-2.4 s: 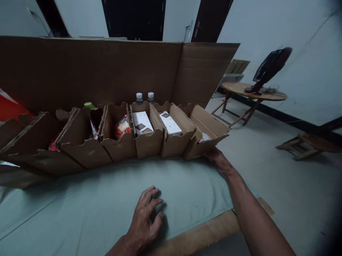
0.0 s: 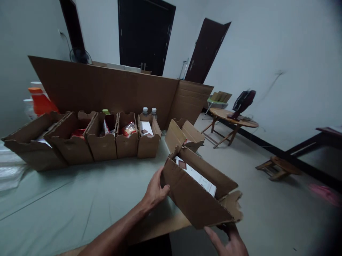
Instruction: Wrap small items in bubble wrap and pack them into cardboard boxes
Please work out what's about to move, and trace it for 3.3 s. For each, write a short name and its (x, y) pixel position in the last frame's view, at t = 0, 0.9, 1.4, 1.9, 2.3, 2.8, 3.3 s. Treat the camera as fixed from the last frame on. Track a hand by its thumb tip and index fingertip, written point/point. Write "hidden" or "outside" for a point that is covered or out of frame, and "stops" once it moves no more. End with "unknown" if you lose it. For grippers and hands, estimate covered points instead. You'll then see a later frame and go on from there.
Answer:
cardboard box holding a white carton: (199, 191) (144, 180) (113, 173) (110, 173) (108, 172) (98, 172) (97, 173)
right hand: (210, 225)/(215, 214) (195, 148)/(195, 140) (191, 145)/(184, 143) (169, 150)/(168, 142) (131, 190)/(131, 172) (159, 138)/(155, 137) unknown

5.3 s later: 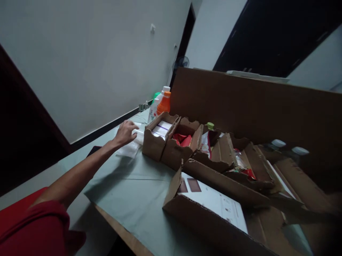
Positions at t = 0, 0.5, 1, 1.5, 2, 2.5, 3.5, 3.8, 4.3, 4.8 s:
bubble wrap sheet: (131, 144) (131, 139) (139, 205) outside outside outside outside outside outside (147, 223)
left hand: (135, 128)/(139, 125) (126, 130)/(128, 130) (155, 174)/(154, 178) outside outside (168, 217)/(168, 191) outside (165, 240)/(167, 229) (157, 225)/(156, 220) (146, 185)/(153, 171)

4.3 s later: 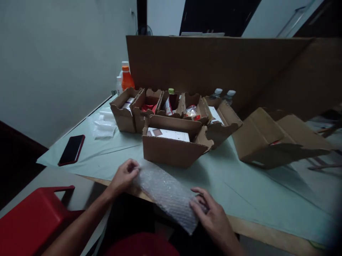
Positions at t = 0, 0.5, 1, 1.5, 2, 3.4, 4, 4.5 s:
bubble wrap sheet: (167, 193) (131, 171) (126, 163) (126, 162) (127, 169) (131, 180) (163, 180) (194, 137)
left hand: (138, 169)/(137, 168) (125, 149)/(129, 138) (121, 174)/(125, 165) (121, 171)/(121, 156) (119, 176)/(123, 166) (133, 182)/(134, 176) (140, 169)/(139, 167) unknown
right hand: (188, 199)/(186, 191) (136, 192)/(133, 185) (138, 175)/(138, 169) (136, 178)/(128, 173) (134, 175)/(131, 169) (140, 186)/(136, 186) (175, 182)/(173, 175) (202, 134)/(201, 135)

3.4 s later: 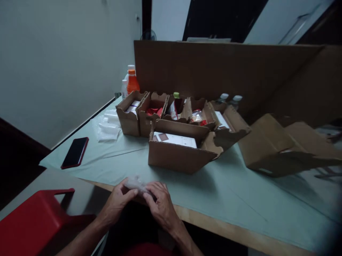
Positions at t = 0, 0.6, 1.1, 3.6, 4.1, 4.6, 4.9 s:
cardboard box holding a white carton: (181, 148) (181, 148) hidden hidden hidden (180, 156) (205, 180)
bubble wrap sheet: (137, 186) (173, 189) (204, 143) (216, 157) stops
left hand: (140, 190)/(140, 182) (148, 176)/(147, 173) unknown
right hand: (147, 194)/(143, 193) (185, 192)/(183, 183) (213, 140)/(211, 141) (247, 133)/(235, 132) unknown

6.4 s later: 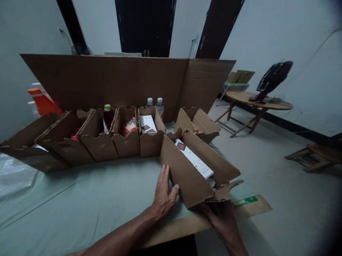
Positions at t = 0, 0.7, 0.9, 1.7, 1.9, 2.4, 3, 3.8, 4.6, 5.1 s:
cardboard box holding a white carton: (197, 169) (184, 148) (179, 136) (175, 130) stops
cardboard box holding a white carton: (151, 132) (151, 132) (151, 132) (151, 132) (151, 132) (151, 132) (153, 154) (140, 180) (104, 162) (86, 164)
left hand: (176, 186)/(169, 167) (172, 190)/(168, 169) (172, 191)/(168, 170) (171, 191)/(170, 171) (171, 191)/(170, 172) (172, 190)/(172, 171) (142, 217)/(145, 195) (115, 202)/(107, 183) (100, 189)/(98, 169) (98, 187)/(96, 171)
right hand: (199, 199)/(208, 184) (183, 170)/(189, 166) (182, 155)/(185, 154) (172, 165)/(170, 154) (173, 165)/(171, 156) (165, 152)/(163, 145) (168, 165)/(162, 162) (164, 210)/(167, 193) (118, 160)/(127, 153) (119, 160)/(124, 150)

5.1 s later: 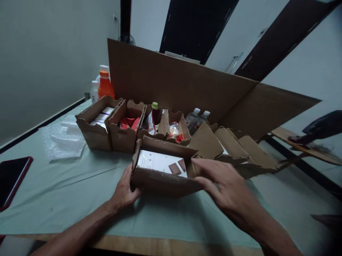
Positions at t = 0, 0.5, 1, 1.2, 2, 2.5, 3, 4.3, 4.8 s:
cardboard box holding a white carton: (165, 169) (163, 165) (167, 162) (167, 165) (167, 170) stops
bubble wrap sheet: (64, 144) (64, 144) (64, 144) (64, 144) (76, 155) (119, 198) (145, 223) (159, 225) (165, 225)
left hand: (139, 184)/(137, 166) (136, 180)/(135, 170) (138, 179)/(133, 158) (123, 185)/(123, 165) (57, 165)/(63, 160) (98, 253)/(107, 249) outside/(94, 239) (156, 225)/(163, 210) outside/(157, 243)
right hand: (200, 177)/(193, 164) (180, 191)/(178, 185) (177, 187)/(176, 180) (179, 191)/(178, 181) (180, 195)/(177, 188) (151, 232)/(149, 214) (172, 237)/(163, 222) (176, 227)/(171, 211) outside/(193, 248)

